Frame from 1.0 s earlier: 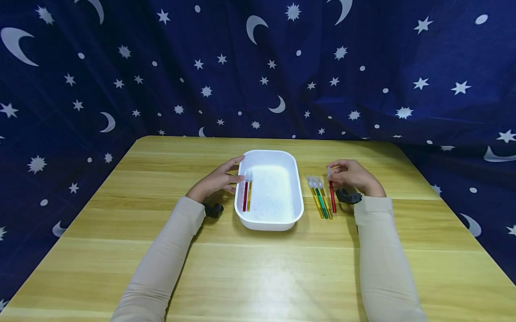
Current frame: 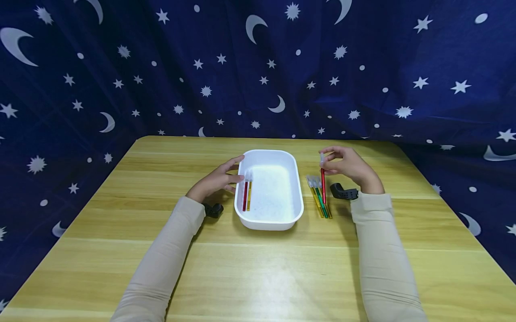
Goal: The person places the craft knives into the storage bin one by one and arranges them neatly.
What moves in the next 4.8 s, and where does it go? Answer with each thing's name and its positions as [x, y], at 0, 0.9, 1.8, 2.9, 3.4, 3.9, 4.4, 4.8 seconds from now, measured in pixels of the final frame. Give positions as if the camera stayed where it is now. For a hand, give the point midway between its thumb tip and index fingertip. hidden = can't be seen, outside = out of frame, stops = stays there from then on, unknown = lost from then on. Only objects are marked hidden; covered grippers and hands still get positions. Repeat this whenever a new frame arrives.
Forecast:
red craft knife: [323, 180] [308, 177] [291, 182] [270, 186] [263, 188] [259, 189] [256, 189] [253, 191]
right hand: [327, 159] [312, 156] [292, 162] [273, 167] [266, 169] [262, 172] [259, 174] [258, 175]

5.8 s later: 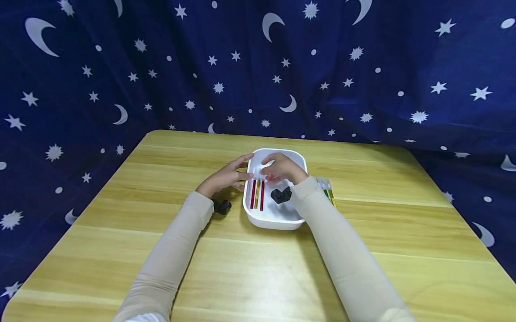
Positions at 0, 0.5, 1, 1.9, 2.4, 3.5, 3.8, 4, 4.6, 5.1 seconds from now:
right hand: [266, 170] [266, 162] [272, 161] [290, 152] [303, 148] [327, 148] [330, 151] [332, 153] [337, 162] [339, 170]

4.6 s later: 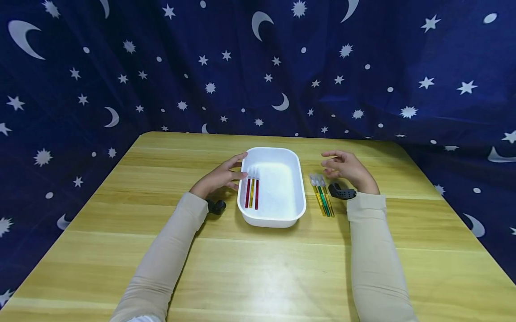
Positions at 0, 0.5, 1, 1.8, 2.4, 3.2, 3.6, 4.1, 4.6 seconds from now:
gold craft knife: [327, 198] [327, 198] [327, 198] [328, 197] [329, 194] [324, 181] [319, 177] [311, 175] [300, 176]
right hand: [330, 159] [331, 167] [330, 177] [328, 180] [331, 174] [327, 161] [322, 158] [314, 155] [303, 155]

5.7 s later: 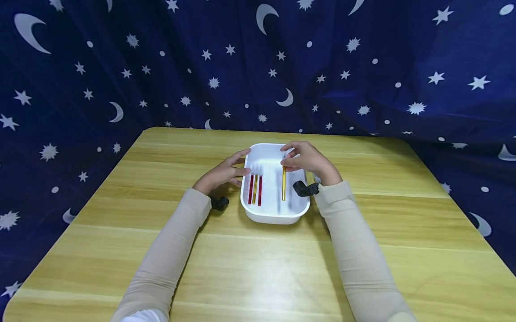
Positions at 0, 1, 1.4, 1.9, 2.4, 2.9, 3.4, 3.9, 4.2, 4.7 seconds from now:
gold craft knife: [284, 177] [272, 182] [269, 183] [265, 185] stops
right hand: [287, 157] [274, 165] [272, 166] [269, 167] [269, 170] [268, 172] [269, 166] [267, 158] [269, 157] [277, 154]

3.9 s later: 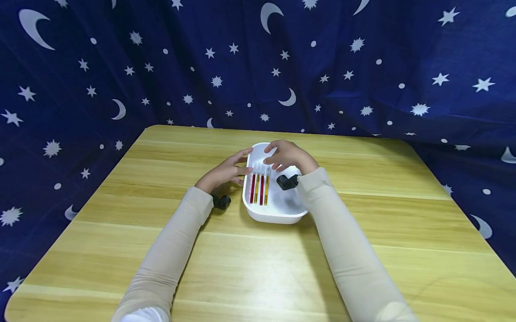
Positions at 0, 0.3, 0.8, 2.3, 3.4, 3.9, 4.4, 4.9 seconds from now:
right hand: [269, 158] [271, 157] [280, 154] [327, 133] [334, 146] [335, 157] [332, 163] [331, 169]

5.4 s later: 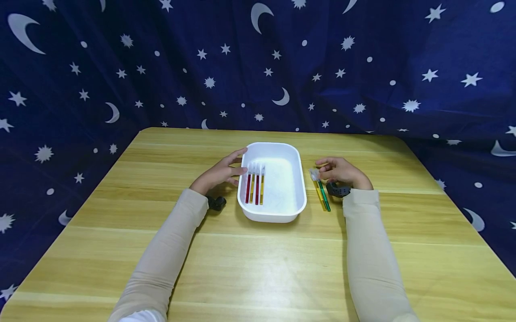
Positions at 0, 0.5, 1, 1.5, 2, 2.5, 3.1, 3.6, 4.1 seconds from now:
green craft knife: [323, 191] [323, 191] [323, 190] [324, 191] [327, 189] [326, 184] [321, 176] [317, 171] [308, 169]
right hand: [324, 170] [323, 173] [324, 174] [325, 173] [325, 172] [325, 164] [323, 157] [319, 151] [310, 147]

